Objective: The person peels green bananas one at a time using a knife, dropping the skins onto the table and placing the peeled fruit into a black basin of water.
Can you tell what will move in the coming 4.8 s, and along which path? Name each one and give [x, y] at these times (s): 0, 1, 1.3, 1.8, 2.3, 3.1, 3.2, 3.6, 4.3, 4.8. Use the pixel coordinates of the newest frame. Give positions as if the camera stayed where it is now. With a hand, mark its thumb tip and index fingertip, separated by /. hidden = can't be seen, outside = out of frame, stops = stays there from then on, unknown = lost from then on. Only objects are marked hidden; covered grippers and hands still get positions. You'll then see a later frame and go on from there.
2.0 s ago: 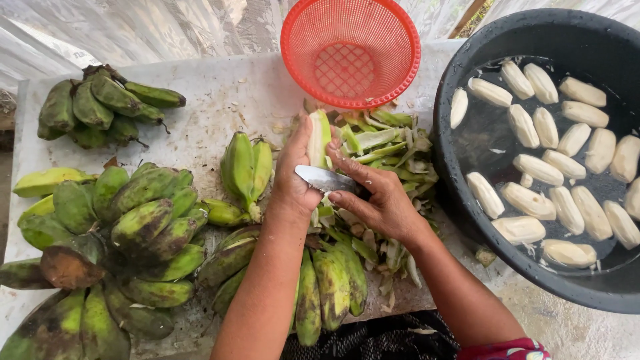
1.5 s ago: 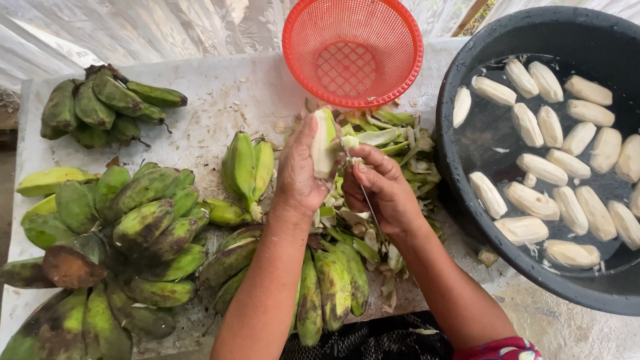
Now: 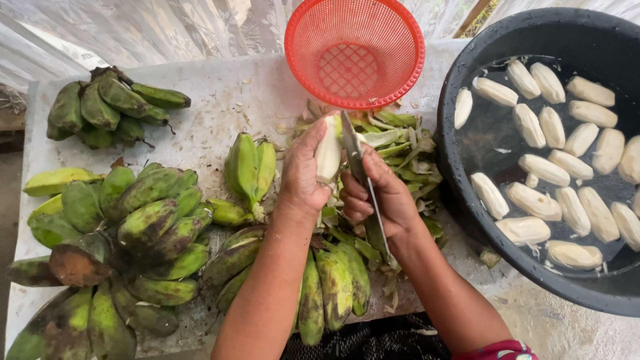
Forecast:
kitchen knife: [362, 170] [376, 149] [343, 165] [365, 161] [370, 161] [346, 153] [367, 170] [340, 174] [360, 172] [348, 156]
pale peeled banana: [329, 147] [331, 150] [335, 150] [338, 156] [323, 144] [334, 151] [334, 150] [320, 137] [326, 136] [332, 133]
left hand: [318, 124]/[335, 114] [322, 125]/[339, 115] [322, 128]/[343, 120] [329, 125]/[347, 115] [300, 115]/[326, 106] [313, 127]/[333, 118] [313, 124]/[332, 112] [293, 122]/[303, 106] [300, 123]/[313, 100] [313, 122]/[321, 99]
right hand: [371, 160]/[350, 155] [372, 151]/[369, 129] [349, 181]/[355, 121] [362, 155]/[356, 125] [369, 163]/[371, 128] [347, 171]/[345, 147] [360, 153]/[353, 143] [341, 193]/[347, 139] [371, 168]/[357, 156] [353, 171]/[348, 132]

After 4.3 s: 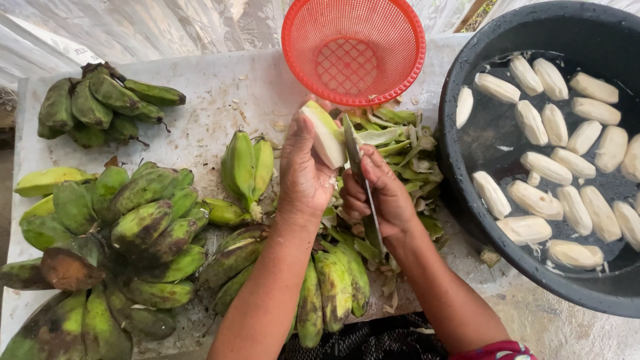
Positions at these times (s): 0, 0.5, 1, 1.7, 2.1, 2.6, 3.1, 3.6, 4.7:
kitchen knife: [360, 172] [348, 155] [358, 167] [371, 167] [376, 155] [374, 160] [344, 174] [343, 163] [355, 186]
pale peeled banana: [325, 135] [331, 131] [332, 136] [340, 132] [345, 130] [315, 124] [323, 132] [325, 133] [328, 127]
left hand: [298, 121]/[312, 97] [312, 120]/[320, 97] [320, 123]/[320, 97] [343, 134]/[336, 102] [354, 136]/[344, 105] [284, 114]/[296, 90] [296, 117]/[315, 102] [301, 121]/[318, 106] [319, 124]/[318, 94]
right hand: [371, 167]/[358, 155] [353, 170]/[348, 130] [364, 155]/[351, 136] [372, 156]/[355, 125] [384, 126]/[363, 143] [377, 164]/[391, 123] [342, 193]/[348, 133] [345, 182]/[343, 143] [352, 159]/[347, 128]

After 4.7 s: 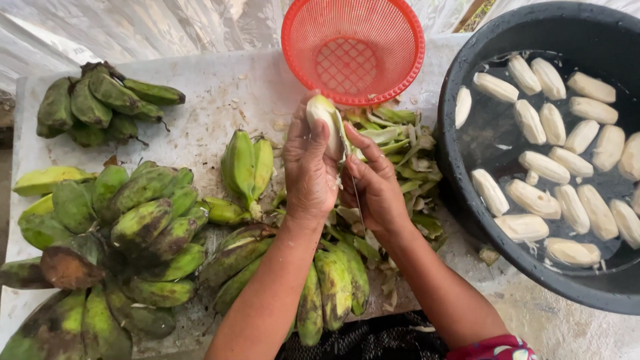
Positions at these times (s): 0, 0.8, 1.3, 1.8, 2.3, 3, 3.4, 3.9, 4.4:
kitchen knife: [354, 185] [365, 152] [372, 171] [392, 163] [388, 166] [359, 177] [355, 165] [390, 172] [373, 170]
pale peeled banana: [327, 127] [339, 120] [349, 124] [348, 141] [343, 141] [322, 126] [333, 127] [345, 132] [331, 135]
left hand: [318, 124]/[317, 94] [336, 126]/[336, 92] [354, 132]/[346, 99] [339, 133]/[355, 109] [323, 125]/[341, 111] [302, 122]/[309, 106] [318, 124]/[320, 104] [327, 122]/[345, 107] [315, 119]/[332, 104]
right hand: [350, 159]/[345, 128] [364, 160]/[360, 125] [375, 150]/[372, 144] [406, 156]/[379, 147] [400, 157]/[381, 165] [358, 200]/[381, 136] [352, 186]/[363, 136] [395, 168]/[374, 144] [372, 189]/[392, 132]

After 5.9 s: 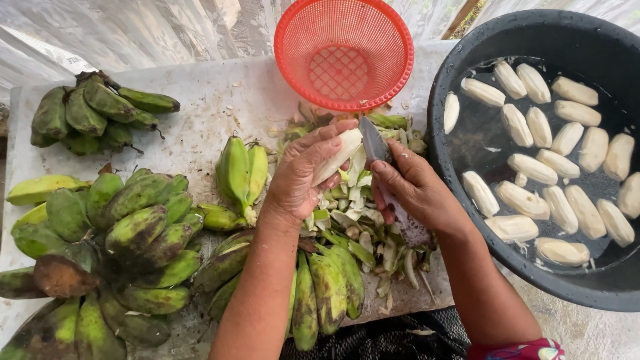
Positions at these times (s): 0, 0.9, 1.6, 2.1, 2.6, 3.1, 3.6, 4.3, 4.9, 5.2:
kitchen knife: [380, 155] [374, 149] [336, 193] [363, 158] [366, 147] [368, 149] [340, 185] [368, 146] [349, 157] [364, 141]
left hand: [335, 144]/[347, 126] [329, 135]/[348, 124] [327, 131]/[346, 122] [325, 133]/[343, 122] [320, 131]/[341, 124] [317, 129]/[337, 119] [317, 127]/[337, 120] [316, 128]/[338, 122] [319, 131]/[338, 123] [319, 134]/[337, 127]
right hand: [378, 163]/[363, 149] [368, 155]/[364, 152] [337, 205]/[341, 199] [360, 171]/[352, 168] [365, 159]/[359, 155] [365, 157]/[357, 148] [345, 199]/[342, 194] [363, 155]/[358, 154] [350, 173]/[351, 180] [362, 155]/[360, 157]

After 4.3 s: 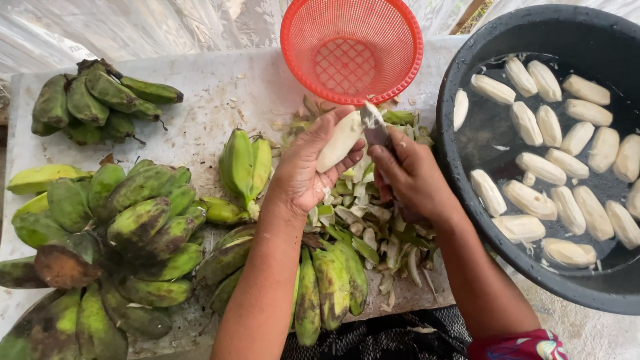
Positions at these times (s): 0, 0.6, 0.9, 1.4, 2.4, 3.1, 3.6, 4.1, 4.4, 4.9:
kitchen knife: [378, 138] [359, 149] [374, 133] [360, 150] [376, 137] [366, 136] [360, 152] [340, 173] [382, 169] [351, 174]
pale peeled banana: [340, 141] [342, 144] [340, 145] [341, 144] [339, 140] [337, 138] [329, 136] [330, 135] [336, 127] [340, 132]
left hand: [326, 118]/[348, 112] [329, 121]/[348, 114] [329, 124]/[347, 117] [331, 123]/[347, 115] [334, 121]/[353, 113] [328, 119]/[344, 107] [319, 118]/[333, 98] [324, 121]/[332, 101] [314, 111]/[342, 104] [323, 116]/[346, 107]
right hand: [373, 147]/[368, 146] [359, 165]/[360, 172] [372, 147]/[369, 149] [360, 163]/[358, 169] [371, 148]/[363, 141] [366, 152]/[364, 156] [361, 167]/[354, 155] [345, 186]/[354, 173] [378, 167]/[364, 177] [354, 191]/[350, 153]

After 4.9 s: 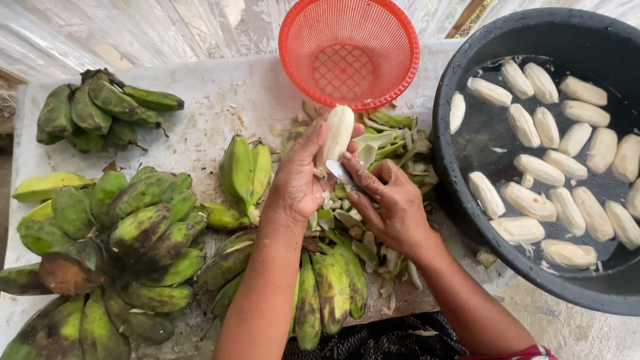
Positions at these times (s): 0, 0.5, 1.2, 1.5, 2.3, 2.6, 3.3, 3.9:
kitchen knife: [347, 179] [391, 127] [611, 162] [589, 159] [401, 145] [434, 192] [427, 168] [472, 187]
pale peeled banana: [335, 137] [351, 146] [533, 151] [498, 152] stops
small bunch of green bananas: [245, 173] [245, 173] [245, 173] [260, 171] [345, 155] [324, 155] [342, 165] [423, 159]
left hand: [318, 122]/[342, 113] [341, 138]/[355, 120] [308, 138]/[309, 129] [268, 160]/[229, 122] [331, 154]/[326, 110] [281, 122]/[262, 96] [304, 124]/[294, 98] [336, 145]/[341, 144]
right hand: [350, 196]/[346, 158] [387, 139]/[370, 131] [550, 158]/[560, 146] [553, 162]/[554, 144] [364, 159]/[370, 146] [377, 195]/[395, 178] [385, 178]/[399, 159] [405, 186]/[445, 168]

